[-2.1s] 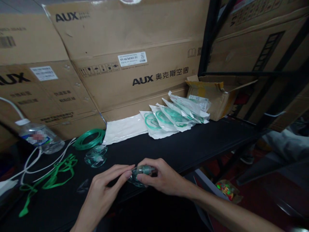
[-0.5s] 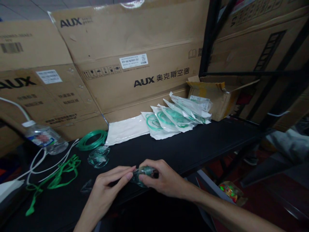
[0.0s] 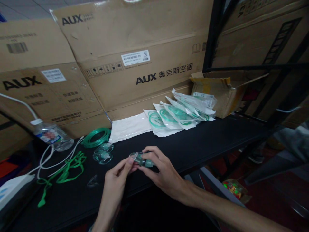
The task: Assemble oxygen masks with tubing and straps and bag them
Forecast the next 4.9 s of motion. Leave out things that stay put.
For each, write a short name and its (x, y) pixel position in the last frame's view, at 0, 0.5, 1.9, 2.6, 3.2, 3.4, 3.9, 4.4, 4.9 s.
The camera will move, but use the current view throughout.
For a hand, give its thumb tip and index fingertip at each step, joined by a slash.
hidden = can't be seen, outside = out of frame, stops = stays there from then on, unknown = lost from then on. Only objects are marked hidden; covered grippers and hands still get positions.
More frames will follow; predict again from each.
clear green oxygen mask: (140, 160) (131, 156) (136, 160) (135, 163) (135, 165) (136, 165) (143, 170) (144, 173) (144, 174)
left hand: (133, 158)/(136, 155) (126, 154)/(127, 150) (130, 158)/(130, 152) (131, 158)/(130, 153) (131, 157)/(132, 154) (131, 158)/(133, 152) (135, 166)/(138, 170) (133, 168)/(137, 176) (132, 168)/(130, 182)
right hand: (141, 168)/(138, 162) (134, 160)/(131, 150) (136, 158)/(131, 156) (135, 161)/(131, 158) (135, 162)/(131, 160) (136, 161)/(134, 161) (139, 163)/(140, 165) (141, 164)/(141, 168) (139, 165)/(141, 170)

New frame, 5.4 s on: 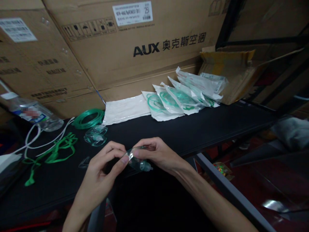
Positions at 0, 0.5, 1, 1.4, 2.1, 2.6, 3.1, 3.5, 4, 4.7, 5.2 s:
clear green oxygen mask: (138, 161) (133, 155) (129, 155) (127, 156) (130, 151) (129, 154) (129, 157) (129, 150) (130, 150) (131, 150) (131, 155)
left hand: (128, 156)/(129, 164) (126, 162)/(129, 159) (118, 168)/(124, 164) (124, 164)/(121, 151) (126, 153)/(127, 149) (126, 156)/(128, 154) (123, 157)/(122, 151) (119, 149)/(119, 143) (124, 150)/(122, 146) (128, 153)/(126, 149) (122, 154)/(120, 150)
right hand: (132, 155)/(131, 155) (132, 160)/(128, 160) (131, 167)/(129, 166) (130, 161)/(128, 160) (135, 153)/(129, 153) (132, 159)/(126, 156) (129, 161)/(123, 157) (129, 156)/(126, 146) (133, 153)/(129, 148) (134, 154)/(128, 149) (131, 158)/(126, 152)

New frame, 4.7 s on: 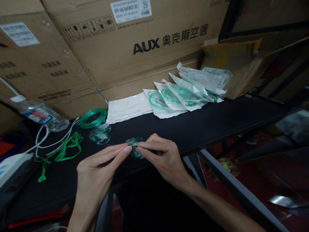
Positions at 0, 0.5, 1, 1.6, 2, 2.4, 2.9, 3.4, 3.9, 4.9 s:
clear green oxygen mask: (135, 147) (134, 151) (138, 160) (136, 146) (138, 143) (137, 144) (139, 143) (135, 143) (134, 145) (155, 127)
green elastic strap: (69, 146) (69, 146) (69, 146) (69, 146) (69, 146) (69, 146) (69, 146) (69, 146) (56, 146) (139, 143)
left hand: (132, 150)/(130, 146) (126, 151)/(124, 148) (131, 155)/(131, 147) (128, 142)/(128, 150) (135, 149)/(132, 135) (135, 152)/(133, 140) (132, 142)/(138, 140) (93, 142)/(97, 143) (45, 135)/(48, 137) (128, 137)/(129, 137)
right hand: (137, 150)/(132, 146) (135, 154)/(129, 148) (138, 154)/(136, 157) (144, 134)/(137, 132) (141, 144)/(135, 136) (139, 155)/(135, 138) (138, 155)/(136, 136) (138, 147)/(136, 136) (137, 150)/(134, 139) (161, 122)/(157, 129)

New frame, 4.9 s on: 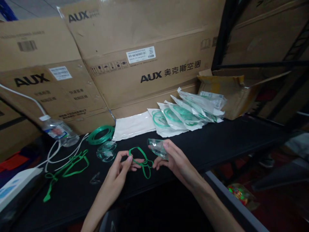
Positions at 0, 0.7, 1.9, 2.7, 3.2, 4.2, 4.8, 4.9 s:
green elastic strap: (142, 162) (141, 166) (149, 164) (137, 169) (137, 172) (141, 174) (143, 171) (143, 171)
left hand: (133, 156)/(133, 156) (136, 165)/(134, 160) (148, 160)/(150, 157) (138, 151)/(136, 147) (142, 151)/(141, 147) (146, 156)/(147, 153) (148, 157)/(147, 150) (148, 157)/(147, 150)
right hand: (163, 143)/(160, 150) (165, 140)/(161, 145) (162, 144)/(160, 151) (158, 146)/(158, 151) (159, 145)/(157, 144) (156, 152)/(158, 144) (153, 158)/(157, 147) (153, 159)/(158, 148)

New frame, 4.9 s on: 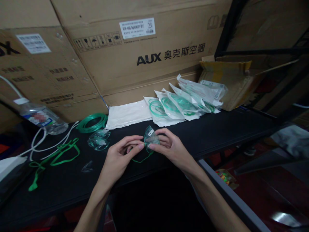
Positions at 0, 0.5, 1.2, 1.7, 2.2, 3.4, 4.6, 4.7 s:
clear green oxygen mask: (151, 138) (148, 138) (149, 138) (148, 141) (142, 140) (159, 132) (153, 137) (153, 138)
green elastic strap: (138, 160) (140, 158) (136, 154) (137, 153) (143, 147) (151, 144) (141, 150) (141, 150)
left hand: (144, 146)/(142, 138) (145, 150)/(142, 141) (148, 152)/(146, 142) (146, 152)/(147, 144) (140, 148)/(140, 143) (140, 139)/(144, 136) (142, 132)/(143, 135) (143, 133)/(144, 136)
right hand: (149, 148)/(154, 136) (146, 150)/(148, 138) (148, 147)/(146, 146) (149, 146)/(146, 147) (159, 138)/(156, 140) (162, 130)/(158, 132) (155, 141)/(152, 132) (154, 142)/(151, 133)

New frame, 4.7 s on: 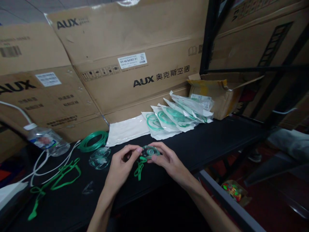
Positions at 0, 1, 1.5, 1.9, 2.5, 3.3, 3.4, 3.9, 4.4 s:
clear green oxygen mask: (150, 153) (148, 156) (148, 157) (151, 154) (147, 153) (143, 158) (143, 158) (166, 138) (161, 146)
green elastic strap: (140, 166) (139, 171) (138, 152) (142, 160) (146, 155) (139, 163) (139, 163) (138, 146) (139, 153)
left hand: (141, 149)/(143, 151) (142, 153)/(147, 157) (147, 160)/(150, 162) (153, 163)/(147, 150) (144, 161)/(145, 153) (138, 151)/(140, 150) (139, 151)/(141, 150) (119, 149)/(121, 148) (114, 161)/(121, 160)
right hand: (151, 158)/(148, 148) (148, 165)/(143, 150) (148, 159)/(145, 160) (150, 156)/(148, 158) (160, 148)/(159, 149) (146, 164)/(141, 149) (146, 162)/(142, 150) (165, 143)/(168, 134) (164, 142)/(163, 137)

